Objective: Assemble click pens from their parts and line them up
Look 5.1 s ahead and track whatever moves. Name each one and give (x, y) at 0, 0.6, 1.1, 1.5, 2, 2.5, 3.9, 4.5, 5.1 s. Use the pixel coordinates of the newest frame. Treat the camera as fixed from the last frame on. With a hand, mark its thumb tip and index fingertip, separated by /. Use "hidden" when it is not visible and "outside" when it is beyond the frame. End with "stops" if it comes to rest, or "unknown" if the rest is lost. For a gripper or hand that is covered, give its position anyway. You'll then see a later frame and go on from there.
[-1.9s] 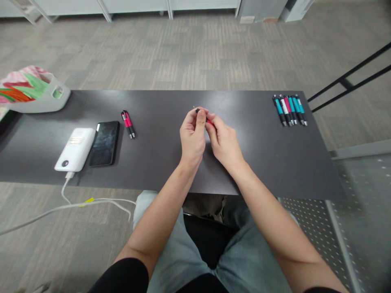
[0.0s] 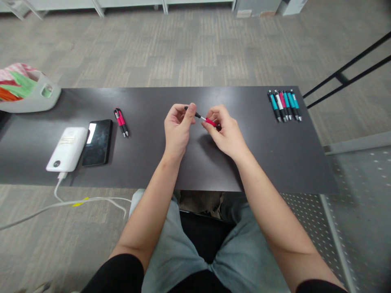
pink pen barrel: (212, 124) (233, 118) (234, 119) (234, 119) (231, 120) (230, 121) (226, 123) (225, 123) (223, 125)
black pen grip section: (194, 112) (182, 105) (168, 108) (181, 115) (187, 123) stops
white ink refill: (203, 119) (218, 110) (220, 112) (219, 113) (216, 115) (214, 116) (210, 119) (210, 120) (207, 123)
left hand: (200, 96)/(189, 111) (187, 99)/(175, 107) (174, 111)/(169, 105) (186, 110)/(175, 109) (189, 121)/(191, 117) (189, 130)/(191, 115) (189, 117)/(193, 117) (197, 126)/(199, 126) (195, 125)/(198, 124)
right hand: (195, 122)/(200, 119) (213, 112)/(218, 117) (217, 115)/(220, 118) (216, 116)/(220, 118) (215, 118)/(217, 119) (215, 119)/(216, 121) (211, 120)/(212, 123) (210, 121)/(212, 124) (208, 124)/(210, 127)

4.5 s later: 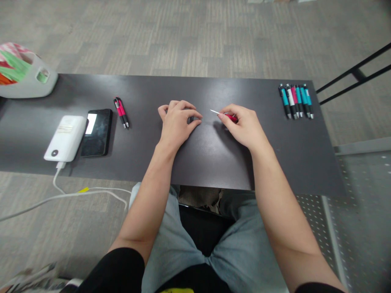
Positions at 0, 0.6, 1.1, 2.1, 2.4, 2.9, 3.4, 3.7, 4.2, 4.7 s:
pink pen barrel: (232, 118) (229, 120) (225, 123) (224, 121) (216, 124) (213, 125) (212, 124) (213, 123) (223, 115) (220, 120)
white ink refill: (218, 113) (214, 116) (210, 120) (211, 115) (197, 119) stops
left hand: (201, 120)/(203, 120) (199, 119)/(202, 117) (203, 120)/(205, 119) (204, 125)/(196, 131) (184, 108)/(181, 114) (185, 109)/(183, 112) (190, 123)/(189, 112) (190, 121)/(190, 112) (192, 112)/(191, 106) (192, 110)/(189, 108)
right hand: (216, 115)/(217, 118) (213, 119)/(215, 121) (212, 123)/(211, 126) (213, 123)/(208, 121) (205, 129)/(201, 122) (201, 129)/(198, 121) (200, 131)/(197, 122) (202, 128)/(198, 119) (210, 115)/(206, 112) (211, 121)/(212, 122)

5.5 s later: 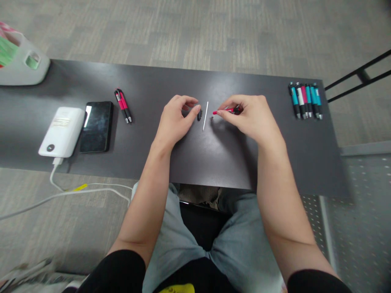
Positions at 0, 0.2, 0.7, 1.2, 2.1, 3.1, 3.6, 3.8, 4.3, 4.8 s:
pink pen barrel: (227, 111) (233, 108) (224, 119) (222, 118) (214, 116) (214, 116) (247, 111) (248, 112) (236, 108) (228, 115)
small white click mechanism piece: (211, 119) (211, 119) (211, 119) (211, 119) (211, 119) (211, 112) (215, 108) (217, 106) (223, 99) (223, 106)
left hand: (196, 108)/(197, 105) (197, 110)/(198, 105) (195, 105)/(195, 104) (196, 104)/(196, 104) (200, 102)/(197, 105) (206, 119)/(210, 113) (206, 109)/(210, 109) (208, 99)/(209, 100) (222, 100)/(213, 101) (220, 99)/(216, 106)
right hand: (214, 113)/(216, 113) (220, 111)/(223, 105) (220, 121)/(218, 119) (214, 123)/(217, 114) (209, 128)/(205, 104) (204, 131)/(206, 102) (242, 108)/(228, 110) (238, 105)/(226, 118) (225, 107)/(228, 109) (217, 116)/(220, 115)

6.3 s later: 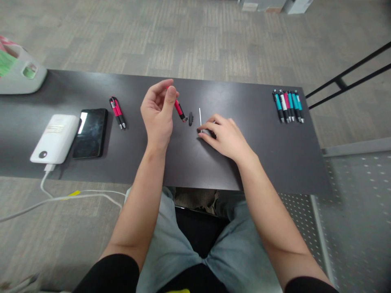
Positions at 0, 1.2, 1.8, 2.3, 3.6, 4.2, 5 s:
pink pen barrel: (180, 111) (194, 112) (199, 119) (203, 121) (181, 110) (178, 112) (187, 122)
white ink refill: (200, 120) (230, 110) (224, 118) (219, 111) (181, 85) (175, 90) (199, 107)
left hand: (176, 82)/(178, 85) (205, 111)/(201, 109) (210, 122)/(207, 119) (221, 124)/(210, 119) (192, 103)/(181, 100) (185, 112)/(178, 105) (197, 124)/(195, 119)
right hand: (197, 134)/(197, 134) (233, 120)/(240, 119) (225, 121)/(231, 121) (213, 105)/(218, 110) (196, 119)/(197, 116) (194, 120)/(193, 118) (209, 94)/(212, 96)

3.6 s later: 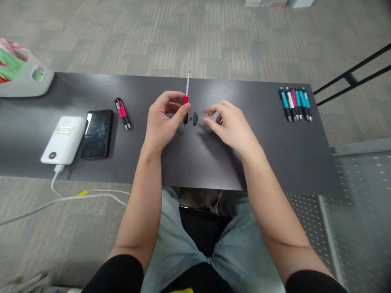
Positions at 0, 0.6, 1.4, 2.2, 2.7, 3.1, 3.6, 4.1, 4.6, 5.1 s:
pink pen barrel: (186, 110) (182, 112) (192, 122) (193, 122) (195, 121) (178, 109) (181, 109) (186, 112) (190, 119) (191, 119)
black pen grip section: (195, 119) (195, 119) (195, 119) (195, 119) (195, 119) (195, 119) (197, 118) (217, 97) (228, 94) (221, 98)
white ink refill: (188, 85) (188, 91) (207, 108) (207, 110) (205, 109) (178, 83) (184, 87) (195, 96) (205, 107) (206, 109)
small metal spring: hidden hidden (217, 98) (215, 102) (208, 105) (179, 76) (185, 78) (198, 91) (209, 104) (210, 106)
left hand: (197, 103)/(185, 100) (189, 112)/(183, 105) (201, 124)/(200, 119) (200, 124)/(200, 120) (201, 122)/(199, 118) (186, 100)/(177, 98) (187, 104)/(182, 100) (191, 112)/(189, 109) (196, 119)/(198, 116) (198, 120)/(199, 117)
right hand: (200, 119)/(201, 115) (198, 120)/(197, 118) (214, 94)/(217, 95) (213, 99)/(217, 98) (198, 110)/(208, 98) (195, 123)/(196, 116) (189, 127)/(195, 114) (212, 103)/(219, 100) (233, 88)/(232, 85) (223, 94)/(228, 94)

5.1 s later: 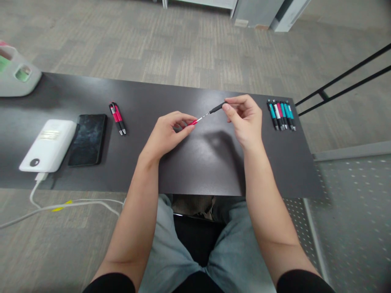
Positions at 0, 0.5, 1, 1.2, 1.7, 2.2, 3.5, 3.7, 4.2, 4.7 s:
black pen grip section: (218, 107) (206, 117) (204, 121) (205, 121) (205, 124) (206, 123) stops
right hand: (220, 104)/(223, 104) (206, 115)/(213, 113) (204, 122)/(215, 121) (202, 122)/(216, 122) (199, 116)/(217, 128) (202, 115)/(218, 128) (197, 119)/(213, 127) (199, 115)/(213, 123) stops

